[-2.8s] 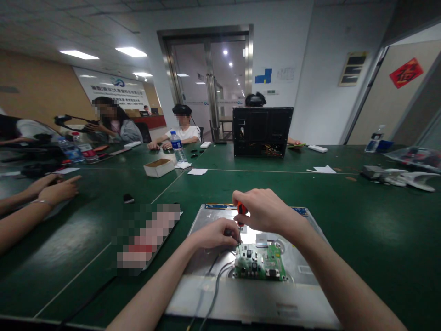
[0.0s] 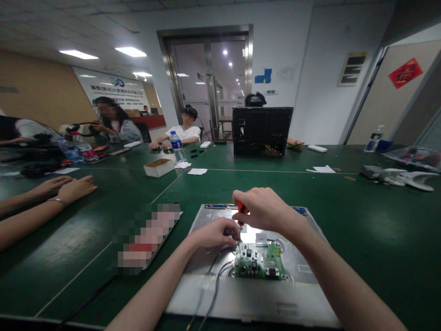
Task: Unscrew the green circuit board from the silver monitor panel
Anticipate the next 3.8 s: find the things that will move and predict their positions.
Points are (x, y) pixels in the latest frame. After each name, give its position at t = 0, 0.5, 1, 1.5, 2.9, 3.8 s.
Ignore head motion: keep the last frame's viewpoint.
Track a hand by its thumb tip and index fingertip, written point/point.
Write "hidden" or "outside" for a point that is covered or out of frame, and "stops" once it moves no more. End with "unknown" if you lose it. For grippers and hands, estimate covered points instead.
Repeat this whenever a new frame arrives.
orange and black screwdriver: (242, 211) (244, 209) (245, 206) (244, 208) (249, 227) (245, 240)
left hand: (237, 248)/(238, 244) (227, 237)/(232, 236) (223, 252)/(228, 254) (230, 271)/(237, 269) (233, 274)/(241, 275) (232, 278)/(240, 268)
right hand: (235, 216)/(239, 208) (238, 213)/(242, 204) (239, 213)/(243, 202) (238, 215)/(241, 204) (245, 235)/(246, 228) (244, 248)/(232, 236)

